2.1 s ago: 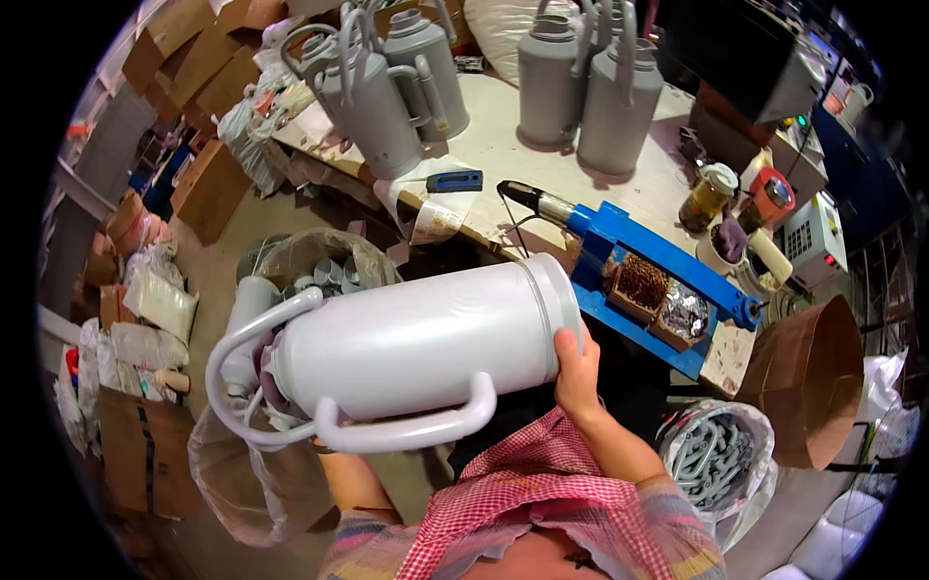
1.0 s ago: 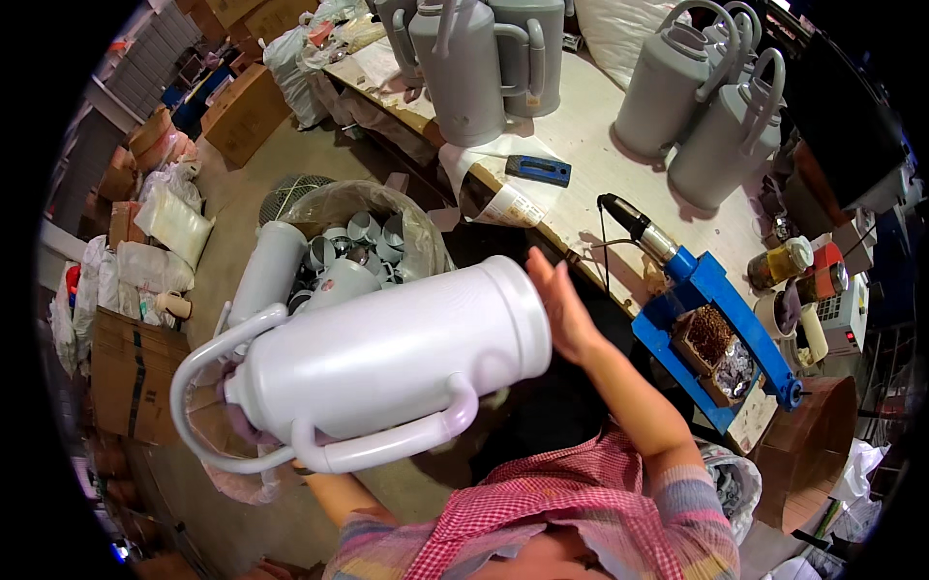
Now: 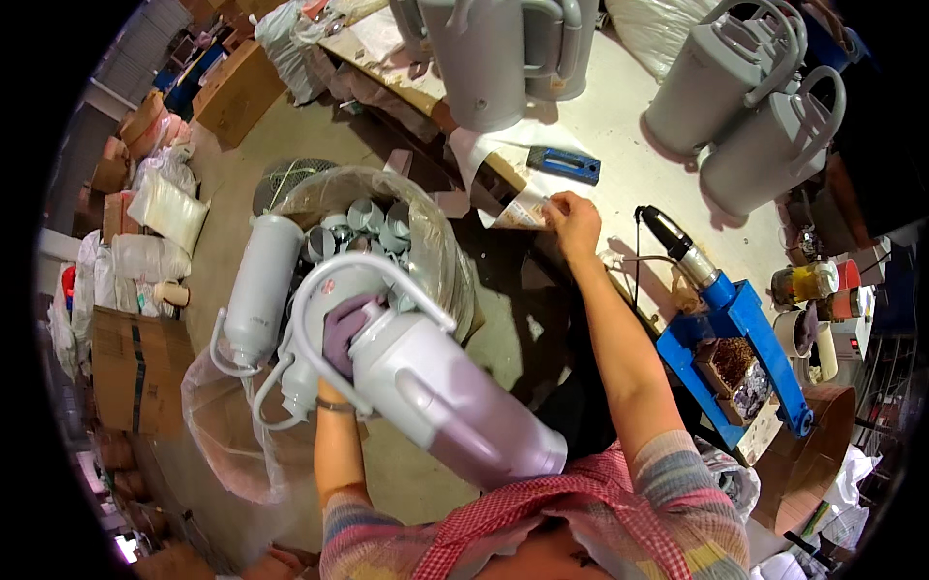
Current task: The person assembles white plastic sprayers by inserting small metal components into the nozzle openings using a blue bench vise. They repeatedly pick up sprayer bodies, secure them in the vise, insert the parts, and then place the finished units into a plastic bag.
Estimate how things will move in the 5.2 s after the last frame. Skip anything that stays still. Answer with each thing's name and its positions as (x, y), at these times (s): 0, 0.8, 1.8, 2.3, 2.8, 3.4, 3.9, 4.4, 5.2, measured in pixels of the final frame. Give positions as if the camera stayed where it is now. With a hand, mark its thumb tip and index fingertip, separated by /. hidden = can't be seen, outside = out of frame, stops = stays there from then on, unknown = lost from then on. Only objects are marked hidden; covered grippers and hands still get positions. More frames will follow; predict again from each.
white plastic flask with two handles: (447, 399) (468, 385) (465, 393) (341, 279) (377, 259) (378, 249) stops
white plastic flask shell with open bottom: (765, 154) (765, 154) (765, 154) (765, 154) (765, 154) (765, 154) (765, 154) (798, 193) (714, 474)
small sticker label: (549, 213) (522, 460) (523, 455) (391, 229) hidden hidden hidden hidden hidden
left hand: (364, 320)/(375, 304) (402, 292)/(410, 276) (393, 306)/(400, 289) (246, 349)/(233, 338) (464, 368)/(469, 345) (716, 475)/(723, 467) (730, 473)/(738, 465) (696, 273)/(684, 229) (721, 345)/(728, 329)
right hand: (547, 209)/(553, 203) (525, 459)/(524, 425) (523, 458)/(549, 393) (619, 434)/(622, 377) (635, 338)/(658, 309) (575, 75)/(604, 78) outside unknown

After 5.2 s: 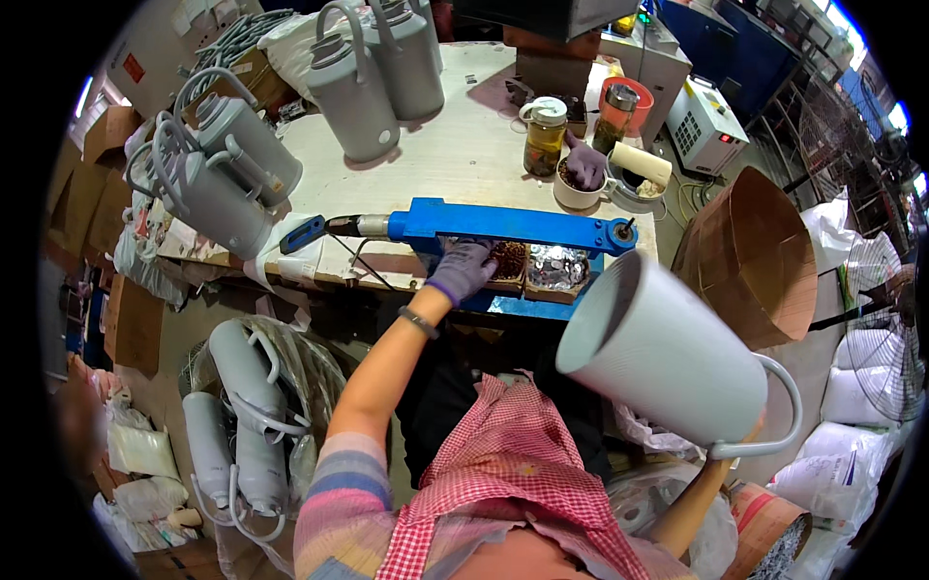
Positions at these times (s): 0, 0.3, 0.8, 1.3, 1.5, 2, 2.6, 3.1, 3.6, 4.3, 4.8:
white plastic flask shell with open bottom: (665, 355) (698, 355) (706, 351) (713, 336) (686, 330) (695, 324) (710, 335) (698, 335) stops
small copper-colored screw: hidden hidden (500, 267) (635, 216) (636, 220) (639, 223) (632, 228) stops
small metal washer: hidden hidden hidden hidden hidden hidden hidden hidden (623, 224) (619, 234) (616, 241)
left hand: (492, 261)/(494, 243) (500, 261)/(500, 253) (498, 273)/(495, 261) (616, 222)/(619, 209) (617, 232)/(622, 214) (626, 234)/(625, 213) (563, 274)/(563, 247) (543, 280)/(538, 273) (604, 234)/(611, 221) (624, 241)/(632, 223) (612, 266)/(615, 248)
right hand: (761, 411)/(746, 396) (752, 429)/(740, 413) (742, 427)/(731, 411) (728, 424)/(718, 408) (724, 422)/(715, 406) (730, 413)/(722, 397) (740, 422)/(733, 406) (740, 422)/(734, 406) (751, 420)/(745, 403) (778, 385)/(766, 366) (778, 383)/(768, 366)

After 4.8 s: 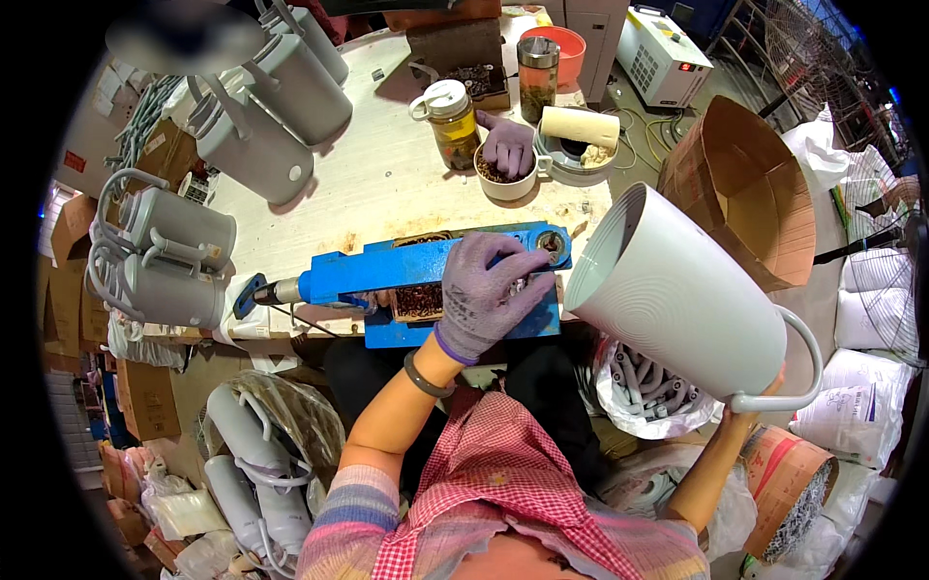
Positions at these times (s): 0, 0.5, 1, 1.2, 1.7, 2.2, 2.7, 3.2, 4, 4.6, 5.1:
white plastic flask shell with open bottom: (679, 297) (664, 306) (659, 305) (658, 305) (663, 303) (663, 274) (481, 258) (473, 259) (452, 247) (468, 247) (470, 261)
gray plastic side handle: hidden hidden hidden hidden hidden hidden hidden hidden (699, 389) (807, 331) (461, 141)
left hand: (545, 281)/(543, 261) (543, 248)/(536, 236) (540, 224)/(540, 220) (540, 225)/(540, 220) (549, 233)/(545, 218) (509, 261)/(491, 190) (356, 292)/(371, 283) (350, 290)/(358, 300) (325, 280)/(332, 269) (354, 265)/(361, 256) (376, 273)/(380, 269)
right hand: (781, 360)/(769, 339) (768, 373)/(755, 348) (761, 377)/(747, 352) (762, 374)/(748, 348) (769, 373)/(757, 345) (784, 307)/(769, 287) (642, 241)/(631, 215) (634, 256)/(627, 223) (690, 386)/(700, 380) (787, 346)/(784, 332) (470, 160)/(478, 142)

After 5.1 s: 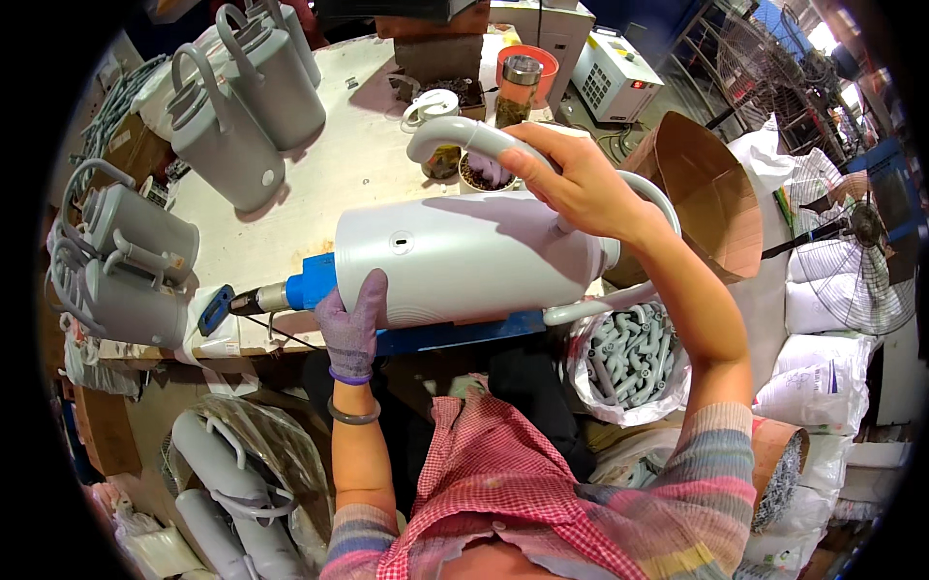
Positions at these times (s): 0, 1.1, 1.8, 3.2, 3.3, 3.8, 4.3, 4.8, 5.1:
white plastic flask shell with open bottom: (467, 261) (455, 260) (462, 254) (632, 310) (633, 309) (624, 313) stops
gray plastic side handle: (486, 142) (457, 187) (455, 153) (700, 293) (701, 294) (696, 301) (693, 311) stops
small copper-colored screw: hidden hidden hidden hidden hidden (427, 296) (558, 230) (551, 233) (551, 233)
left hand: (376, 274)/(374, 272) (385, 280)/(382, 275) (357, 283)/(350, 274) (399, 299)/(397, 291) (398, 300)/(396, 293) (417, 309)/(414, 295) (549, 235)/(542, 222) (531, 265)/(524, 237) (488, 293)/(485, 277)
right hand: (501, 159)/(495, 146) (475, 201)/(482, 185) (437, 174)/(457, 145) (698, 301)/(697, 289) (698, 303)/(696, 292) (693, 315)/(694, 302) (686, 322)/(689, 307) stops

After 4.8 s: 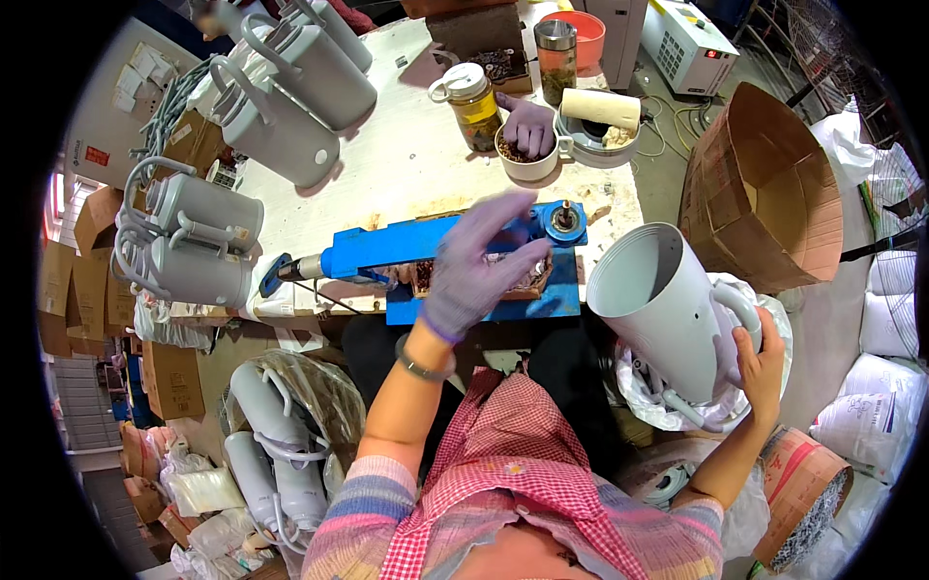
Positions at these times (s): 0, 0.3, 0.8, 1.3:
left hand: (544, 244)/(539, 213) (527, 269)/(528, 253) (499, 277)/(504, 260) (489, 242)/(493, 222)

